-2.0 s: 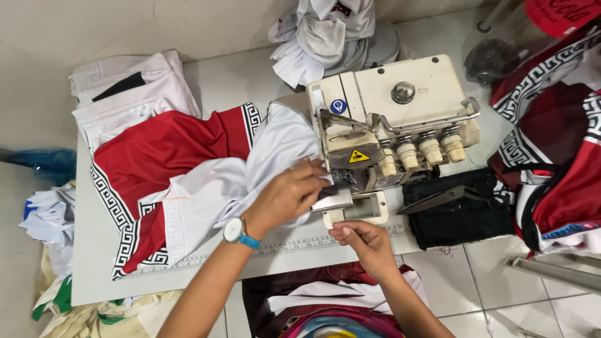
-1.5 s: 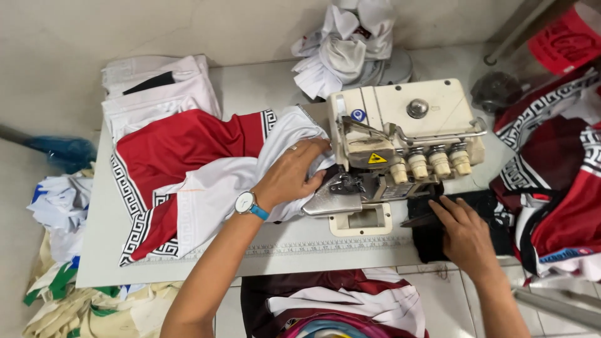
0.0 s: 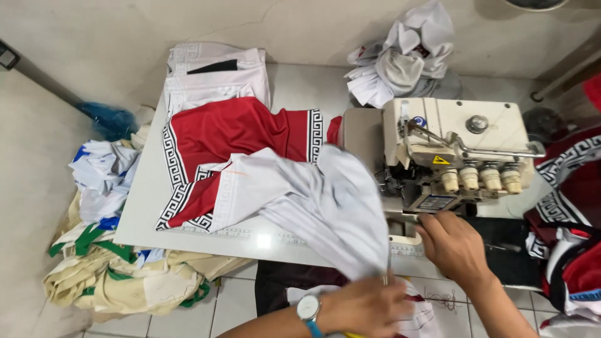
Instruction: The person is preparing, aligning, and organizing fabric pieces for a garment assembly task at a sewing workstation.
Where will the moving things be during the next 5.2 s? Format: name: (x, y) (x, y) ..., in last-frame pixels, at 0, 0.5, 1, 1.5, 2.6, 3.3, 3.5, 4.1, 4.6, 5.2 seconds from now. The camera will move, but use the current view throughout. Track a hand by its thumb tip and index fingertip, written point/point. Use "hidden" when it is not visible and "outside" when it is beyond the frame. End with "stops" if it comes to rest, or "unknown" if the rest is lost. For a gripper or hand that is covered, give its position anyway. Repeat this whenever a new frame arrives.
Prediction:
red and white jersey with Greek-key trim: (263, 178) (262, 181) (257, 161) (259, 166) stops
dark maroon sleeve piece: hidden hidden (316, 285) (316, 285) (333, 289) (307, 292) (345, 293) (379, 293) (366, 241) (374, 243)
left hand: (400, 323)/(401, 309) (280, 209)/(272, 195) (232, 208)/(233, 202) (323, 304)/(320, 305) (337, 311)/(342, 313) (309, 326)/(318, 309) outside/(373, 315) (362, 276)/(358, 276) (356, 182)/(357, 179) (368, 191)/(375, 180)
right hand: (418, 227)/(423, 219) (439, 244)/(443, 225) (387, 299)/(382, 292) (366, 303)/(361, 288) (386, 302)/(384, 305) (396, 327)/(378, 266) (382, 319)/(364, 307) (407, 315)/(417, 275) (399, 275)/(388, 255) (403, 283)/(392, 274)

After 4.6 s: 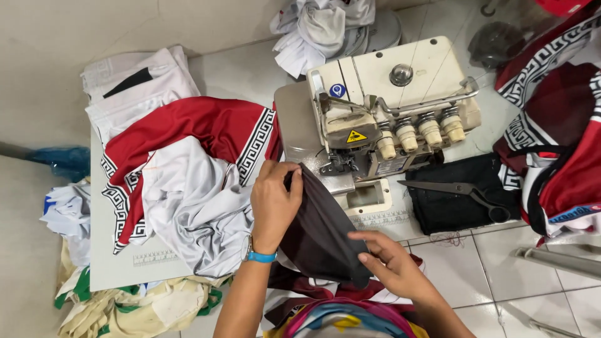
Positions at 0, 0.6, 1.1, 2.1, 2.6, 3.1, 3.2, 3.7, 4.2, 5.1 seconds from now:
red and white jersey with Greek-key trim: (193, 183) (193, 183) (193, 183) (193, 183) (193, 183) (187, 191) (166, 202) outside (172, 224) (195, 219)
dark maroon sleeve piece: (321, 230) (329, 230) (334, 226) (341, 229) (336, 224) (331, 212) (328, 211) (327, 196) stops
left hand: (298, 172)/(299, 167) (310, 178)/(315, 165) (317, 169)/(328, 155) (336, 176)/(326, 155) (328, 169)/(323, 144) (130, 194)/(138, 194) (65, 238)/(74, 235) outside (229, 264)/(235, 261) (291, 286)/(273, 277)
right hand: (363, 254)/(350, 236) (373, 258)/(361, 252) (377, 251)/(367, 244) (378, 259)/(370, 250) (373, 252)/(366, 239) (339, 254)/(331, 242) (308, 257)/(299, 248) (150, 247)/(126, 210) (273, 263)/(268, 261) (308, 281)/(324, 285)

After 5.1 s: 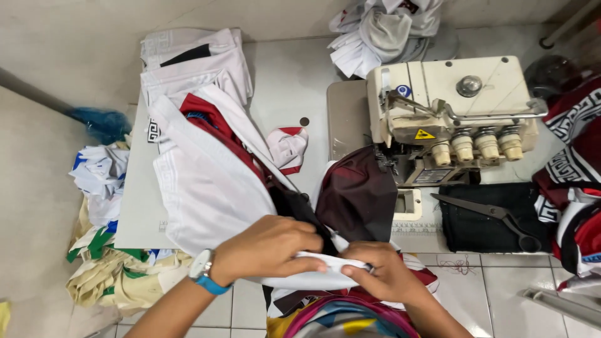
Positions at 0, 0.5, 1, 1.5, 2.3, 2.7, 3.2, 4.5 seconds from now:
red and white jersey with Greek-key trim: (239, 188) (251, 194) (251, 194) (262, 190) stops
dark maroon sleeve piece: (357, 197) (357, 197) (357, 197) (357, 197) (357, 197) (357, 197) (357, 197) (366, 255)
left hand: (328, 264)/(306, 255) (306, 239)/(300, 237) (324, 249)/(320, 248) (374, 197)/(372, 191) (361, 177)/(361, 169) (358, 178)/(365, 162) (364, 163)/(369, 151) (350, 188)/(357, 180)
right hand: (342, 265)/(354, 272) (369, 264)/(363, 259) (376, 272)/(377, 271) (390, 242)/(390, 244) (386, 231)/(388, 241) (387, 228)/(390, 239) (394, 213)/(390, 221) (391, 207)/(382, 211)

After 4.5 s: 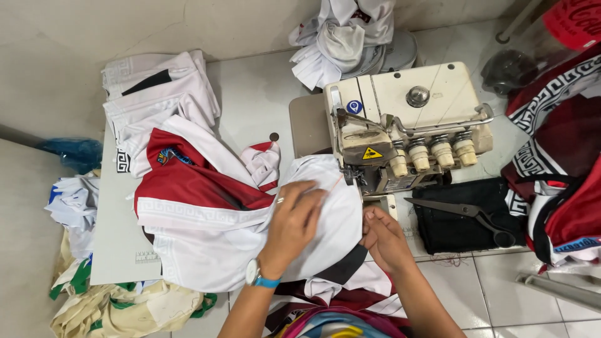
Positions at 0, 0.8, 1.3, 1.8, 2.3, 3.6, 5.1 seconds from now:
red and white jersey with Greek-key trim: (233, 212) (249, 190) (247, 190) (254, 198) (257, 204) (246, 192) (244, 180)
dark maroon sleeve piece: (347, 265) (364, 236) (348, 242) (378, 220) hidden hidden (333, 228)
left hand: (319, 203)/(325, 194) (351, 254)/(331, 236) (311, 236)/(311, 226) (357, 253)/(358, 247) (376, 257)/(375, 256) (360, 202)/(359, 201) (282, 224)/(284, 220)
right hand: (368, 214)/(359, 218) (346, 238)/(350, 247) (342, 241)/(339, 241) (344, 247)/(343, 252) (352, 254)/(343, 251) (337, 230)/(325, 220) (339, 230)/(350, 233)

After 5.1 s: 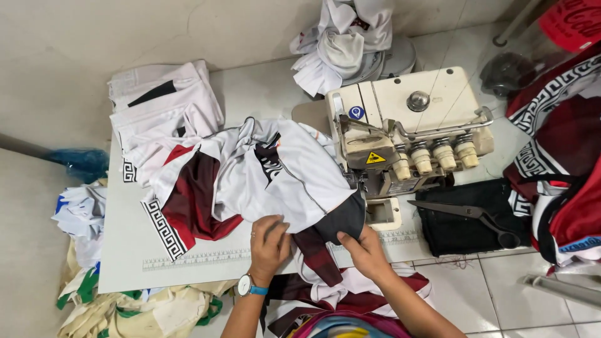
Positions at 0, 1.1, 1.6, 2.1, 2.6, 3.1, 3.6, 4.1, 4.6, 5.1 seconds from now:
red and white jersey with Greek-key trim: (246, 186) (260, 195) (262, 193) (261, 194) (260, 193) (252, 193) (254, 194) (205, 177) (216, 180) (228, 207)
dark maroon sleeve piece: (333, 230) hidden (327, 273) (328, 270) (330, 266) (329, 261) (331, 239) (327, 217) (326, 211) (330, 229)
left hand: (284, 229)/(286, 225) (351, 235)/(354, 238) (358, 223)/(361, 227) (358, 216)/(361, 219) (354, 207)/(356, 209) (349, 196)/(354, 201) (256, 230)/(229, 210) (193, 139)/(160, 114) (265, 166)/(266, 155) (263, 191)/(268, 189)
right hand: (341, 233)/(352, 236) (354, 234)/(352, 238) (343, 233)/(342, 235) (346, 232)/(344, 235) (343, 229)/(341, 235) (338, 228)/(344, 241) (333, 226)/(326, 224) (332, 232)/(342, 246) (333, 233)/(350, 247) (335, 234)/(348, 248)

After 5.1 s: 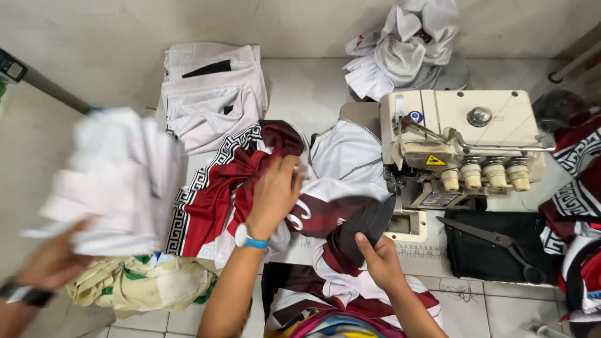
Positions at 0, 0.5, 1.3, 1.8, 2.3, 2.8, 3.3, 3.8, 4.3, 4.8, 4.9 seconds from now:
red and white jersey with Greek-key trim: (268, 188) (269, 185) (273, 185) (276, 189) (285, 194) (293, 196) (293, 194) (295, 192) (294, 191) (297, 189) (298, 188)
dark maroon sleeve piece: (355, 230) (355, 223) (355, 220) (356, 222) (378, 218) hidden hidden hidden (349, 263) (362, 258) (362, 259)
left hand: (303, 179)/(309, 178) (315, 191)/(316, 189) (323, 197)/(325, 182) (318, 192)/(321, 189) (360, 230)/(375, 227) (395, 232)/(402, 230) (396, 240)/(402, 238) (399, 228)/(403, 229) (399, 218)/(400, 219) (392, 225)/(397, 229) (395, 229)/(398, 231)
right hand: (360, 236)/(370, 252) (359, 237)/(369, 254) (357, 240)/(368, 256) (361, 240)/(369, 255) (364, 252)/(363, 253) (362, 251)/(359, 238) (369, 247)/(367, 241) (378, 244)/(374, 245) (378, 236)/(376, 245) (380, 239)/(372, 247) (380, 242)/(375, 251)

